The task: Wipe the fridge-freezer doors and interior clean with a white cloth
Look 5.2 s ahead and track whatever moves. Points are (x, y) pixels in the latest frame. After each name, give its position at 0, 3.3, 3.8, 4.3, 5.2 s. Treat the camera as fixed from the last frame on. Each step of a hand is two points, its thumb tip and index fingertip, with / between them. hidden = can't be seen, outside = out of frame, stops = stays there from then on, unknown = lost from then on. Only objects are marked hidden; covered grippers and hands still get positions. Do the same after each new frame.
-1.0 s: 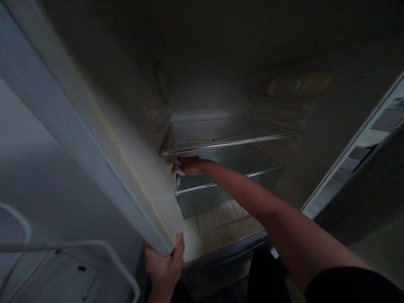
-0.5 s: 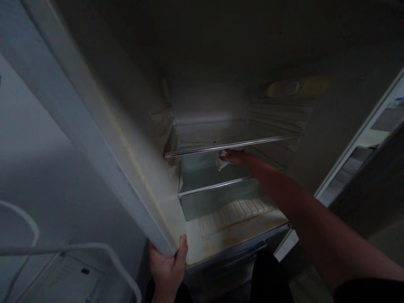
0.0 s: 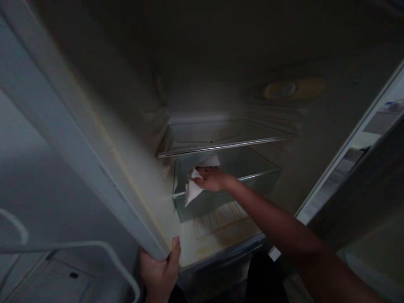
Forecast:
white cloth: (198, 180) hidden hidden (206, 178) (213, 177)

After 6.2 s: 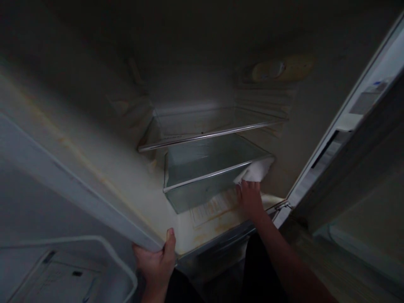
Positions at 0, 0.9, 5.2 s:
white cloth: (255, 172) (185, 226) (242, 170)
right hand: (234, 187)/(235, 185) (174, 237)/(170, 238) (234, 166)/(233, 169)

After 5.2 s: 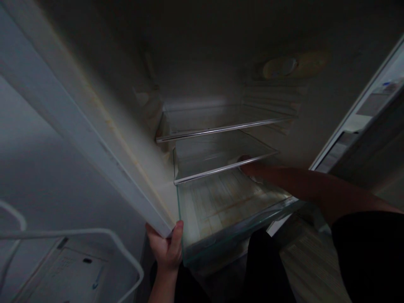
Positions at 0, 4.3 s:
white cloth: (247, 167) (216, 197)
right hand: (240, 163)/(239, 166) (225, 206)/(220, 202)

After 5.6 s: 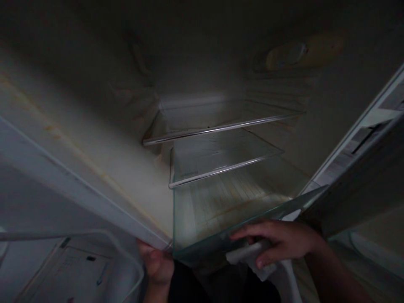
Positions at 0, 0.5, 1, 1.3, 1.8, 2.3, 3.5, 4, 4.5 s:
white cloth: (264, 262) (264, 256) (249, 237) (229, 211) (241, 253) (245, 282) (286, 241) (265, 207) (250, 183)
translucent green crisper drawer: (234, 209) (232, 203) (227, 187) (222, 172) stops
right hand: (259, 271)/(231, 239) (255, 257)/(231, 232) (232, 222)/(220, 211) (218, 189)/(214, 190) (243, 224)/(240, 214) (249, 263)/(245, 256) (255, 225)/(251, 219) unknown

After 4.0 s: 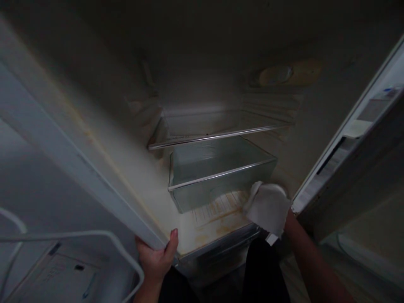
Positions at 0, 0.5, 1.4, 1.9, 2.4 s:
white cloth: (260, 212) (247, 189) (230, 205) (247, 185) (218, 188)

